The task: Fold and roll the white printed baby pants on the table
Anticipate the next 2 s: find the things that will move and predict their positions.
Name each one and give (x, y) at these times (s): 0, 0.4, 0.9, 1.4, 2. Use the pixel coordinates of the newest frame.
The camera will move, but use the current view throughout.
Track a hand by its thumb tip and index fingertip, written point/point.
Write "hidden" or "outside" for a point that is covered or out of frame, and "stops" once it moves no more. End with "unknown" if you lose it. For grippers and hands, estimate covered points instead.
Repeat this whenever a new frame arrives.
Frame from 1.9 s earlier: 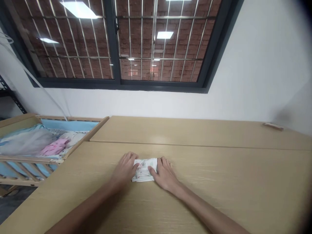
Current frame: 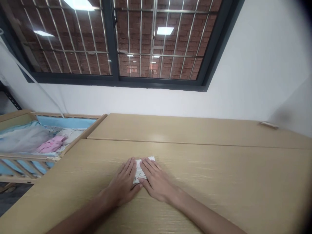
white printed baby pants: (141, 170) (143, 171) (147, 184) (147, 196) (148, 185)
left hand: (140, 183)/(137, 163) (139, 182)/(139, 165) (136, 171)/(140, 169) (136, 211)/(143, 196) (137, 188)/(143, 186)
right hand: (140, 179)/(140, 163) (147, 182)/(147, 162) (155, 171)/(150, 164) (161, 214)/(150, 192) (153, 166)/(153, 159)

